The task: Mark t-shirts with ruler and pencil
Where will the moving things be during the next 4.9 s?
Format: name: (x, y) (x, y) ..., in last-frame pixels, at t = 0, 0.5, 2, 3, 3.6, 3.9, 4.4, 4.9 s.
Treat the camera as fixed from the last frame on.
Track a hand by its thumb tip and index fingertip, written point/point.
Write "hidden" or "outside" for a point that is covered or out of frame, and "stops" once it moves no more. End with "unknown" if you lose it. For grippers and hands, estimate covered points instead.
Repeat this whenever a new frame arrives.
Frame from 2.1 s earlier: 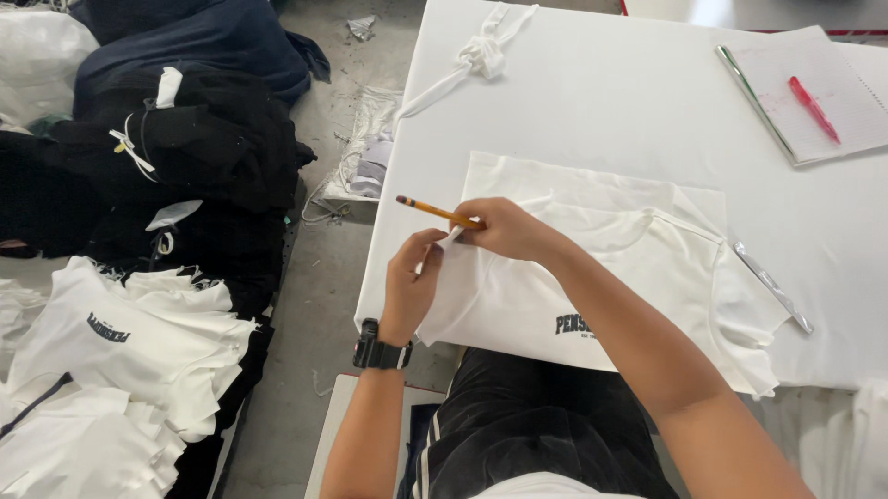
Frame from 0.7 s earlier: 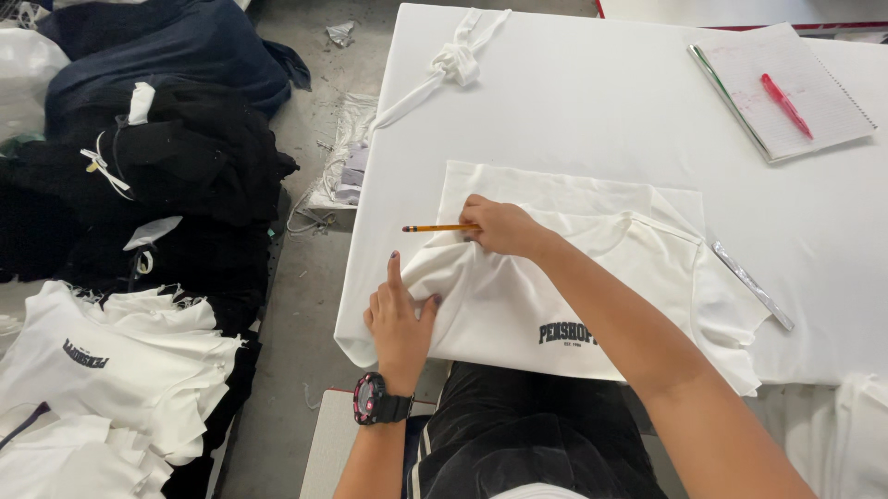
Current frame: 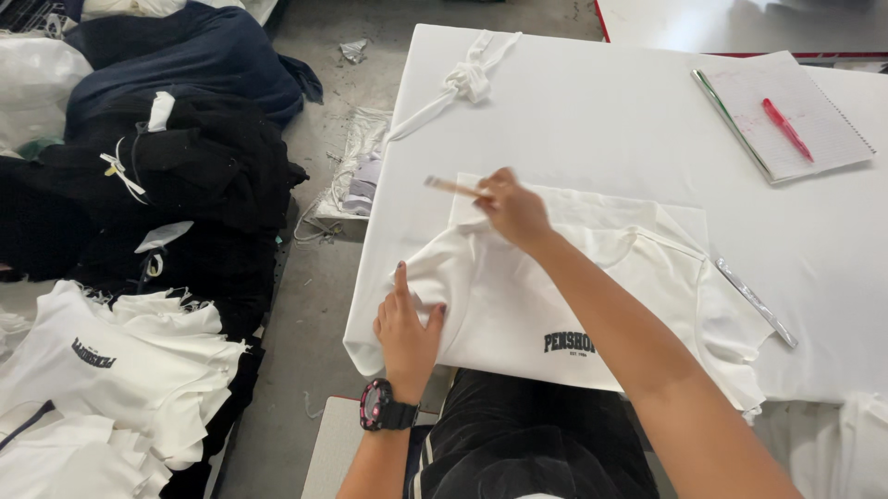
yellow pencil: (465, 190) (509, 203) (754, 260) (414, 225) (547, 255) (539, 274) (542, 277) (522, 226)
metal ruler: (756, 302) (756, 302) (738, 280) (409, 271) (410, 260) stops
left hand: (443, 314)/(401, 273) (400, 297)/(389, 269) (408, 306)/(395, 269) (439, 320)/(434, 291) (472, 293)/(442, 263) (476, 288)/(448, 256) stops
right hand: (477, 208)/(481, 191) (501, 239)/(516, 231) (743, 285)/(745, 279) (438, 257)/(430, 245) (526, 235)/(488, 244) (488, 253)/(484, 252) (490, 254)/(486, 251) (474, 238)/(477, 233)

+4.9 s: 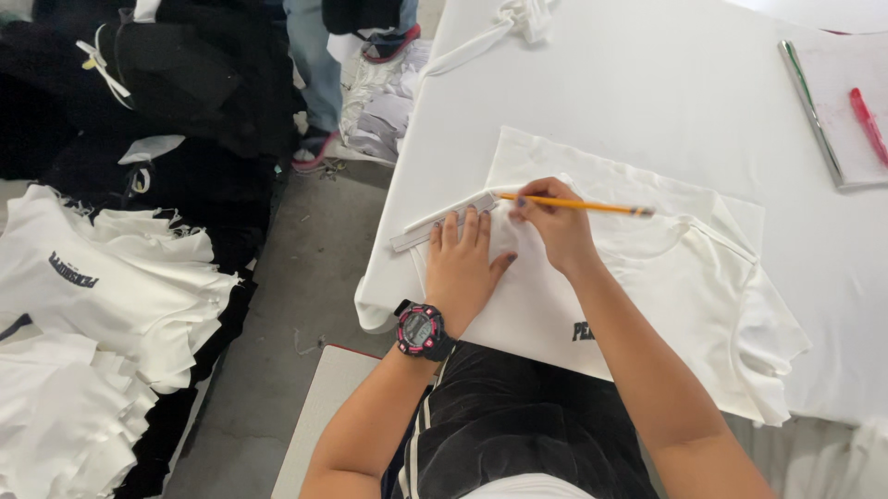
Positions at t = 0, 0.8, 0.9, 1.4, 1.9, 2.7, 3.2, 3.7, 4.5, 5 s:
yellow pencil: (576, 204) (574, 199) (570, 197) (535, 202) (462, 210) (534, 209) (657, 285) (859, 294) (801, 277) (881, 306)
metal ruler: (444, 222) (443, 225) (441, 226) (433, 229) (420, 237) (423, 229) (444, 179) (772, 257) outside outside
white printed t-shirt: (613, 280) (613, 280) (613, 280) (613, 280) (613, 280) (613, 280) (613, 280) (613, 280) (625, 292) (638, 272)
left hand: (516, 262)/(485, 222) (518, 260)/(486, 223) (517, 260)/(486, 223) (514, 260)/(482, 229) (506, 258)/(483, 232) (504, 250)/(485, 222) (442, 188)/(446, 183) (672, 291)/(694, 269) (490, 196)/(483, 188) (489, 270)/(432, 249)
right hand: (517, 209)/(521, 204) (516, 208)/(522, 208) (515, 207)/(521, 206) (480, 230)/(476, 221) (436, 244)/(438, 237) (485, 227)/(477, 220) (660, 306)/(654, 303) (803, 342)/(813, 314) (804, 312)/(805, 305) (839, 318)/(876, 310)

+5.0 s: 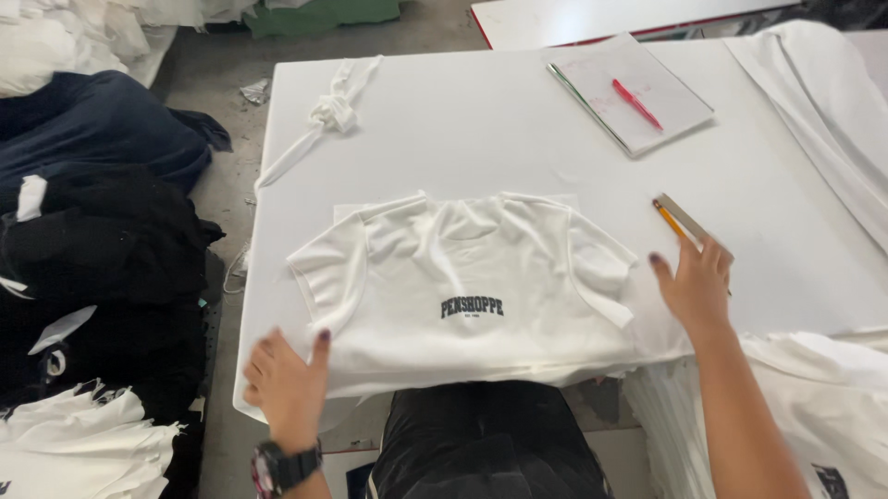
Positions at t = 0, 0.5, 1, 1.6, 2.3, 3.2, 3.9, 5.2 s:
white printed t-shirt: (469, 288) (466, 321) outside (406, 120) stops
white printed t-shirt: (819, 423) (819, 423) (819, 423) (819, 423) (819, 423) outside outside outside
left hand: (329, 337)/(280, 336) (268, 312)/(286, 314) outside (260, 210)/(266, 208) (407, 270)/(401, 246) (779, 343)/(769, 332) (777, 383)/(764, 334) (753, 439)/(764, 393)
right hand: (645, 266)/(672, 248) (650, 359)/(635, 337) (524, 13)/outside (514, 228)/(517, 211) outside outside outside/(782, 472) outside

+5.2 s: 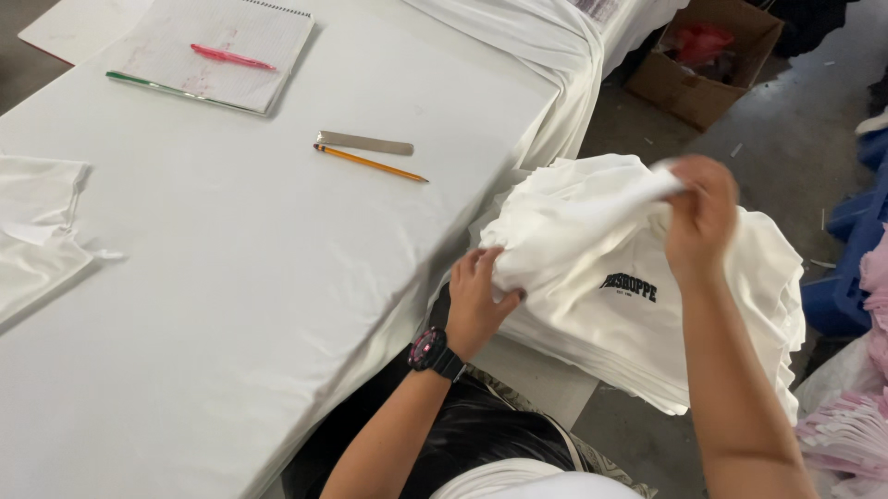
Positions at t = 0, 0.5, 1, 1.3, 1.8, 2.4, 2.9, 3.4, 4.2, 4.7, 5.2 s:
white printed t-shirt: (617, 256) (687, 283) (646, 263) (644, 266) (645, 266) (645, 262) (645, 261) (627, 273) (613, 333) (208, 435) (149, 457)
left hand: (522, 299)/(503, 257) (543, 311)/(542, 299) (538, 299)/(529, 306) (543, 299)/(542, 284) (536, 288)/(524, 282) (556, 256)/(556, 256) (596, 248)/(604, 249) (499, 288)/(503, 275) (392, 331)/(386, 320) outside (300, 357)/(309, 332)
right hand: (683, 193)/(673, 181) (819, 315)/(826, 325) (563, 273)/(539, 248) (572, 288)/(562, 281) (586, 291)/(580, 286) (607, 315)/(598, 315) (594, 335)/(576, 338) (688, 243)/(728, 206) (863, 427)/outside (285, 221)/(255, 198) (370, 386)/(372, 356)

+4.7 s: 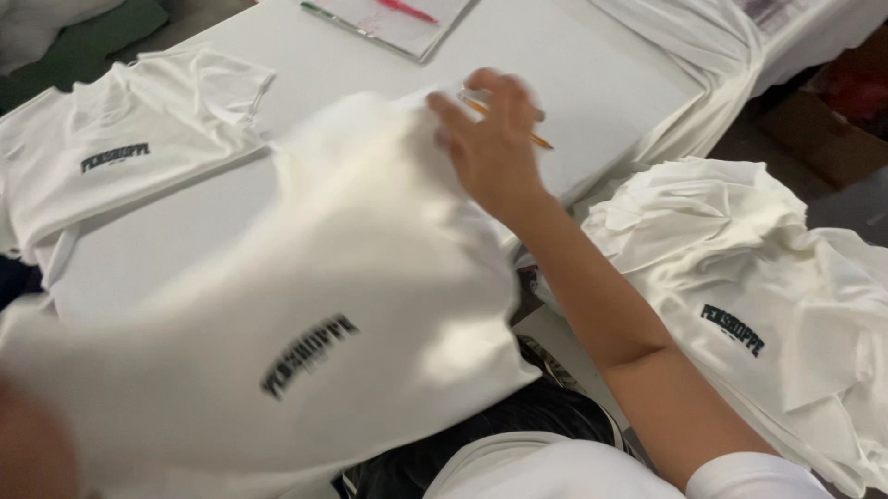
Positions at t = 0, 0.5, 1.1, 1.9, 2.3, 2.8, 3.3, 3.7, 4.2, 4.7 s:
white printed t-shirt: (312, 319) (282, 311) (293, 313) (254, 347) (254, 352) (264, 350) (320, 336) (321, 341) (327, 338) (325, 345)
left hand: (64, 348)/(41, 346) (414, 270)/(429, 251) (432, 224)/(414, 218) (386, 241)/(356, 250) (385, 249)/(354, 258) (380, 246)/(358, 251) (246, 486)/(227, 487) (253, 486)/(261, 472) (307, 436)/(310, 423) (263, 454)/(248, 443)
right hand: (448, 141)/(436, 111) (455, 323)/(460, 299) (432, 287)/(433, 270) (389, 298)/(395, 283) (395, 291)/(409, 301) (419, 266)/(429, 276) (475, 255)/(484, 271) (478, 261)/(486, 270) (477, 259)/(481, 264) (475, 263)/(479, 265)

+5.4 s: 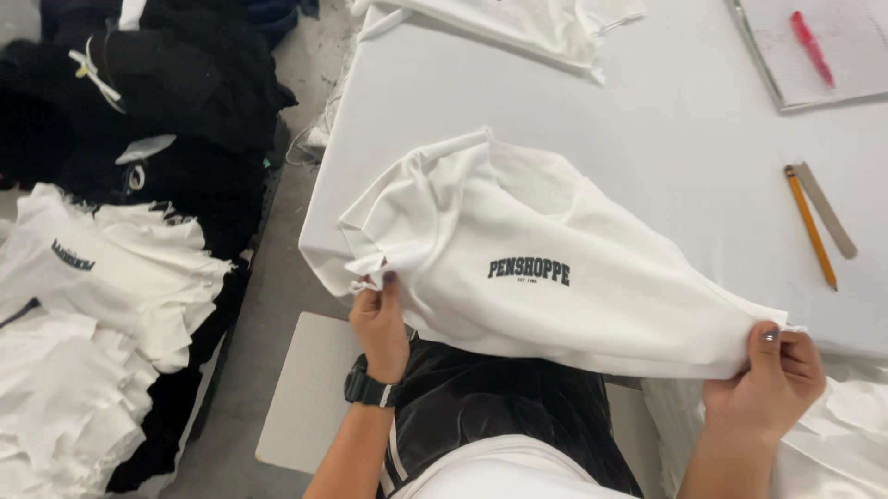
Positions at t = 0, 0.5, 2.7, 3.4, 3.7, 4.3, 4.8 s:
white printed t-shirt: (534, 261) (580, 277) (608, 310) (548, 199) (533, 230) (520, 226) (519, 223)
left hand: (389, 284)/(391, 318) (405, 259)/(402, 271) (308, 156)/(233, 102) (352, 218)/(317, 196) (337, 253)/(297, 232) (573, 220)/(583, 198) (646, 243)/(664, 215)
right hand: (768, 331)/(768, 355) (838, 362)/(843, 385) outside (717, 285)/(715, 291) (700, 332)/(695, 344) (709, 238)/(728, 233) (720, 224)/(711, 232)

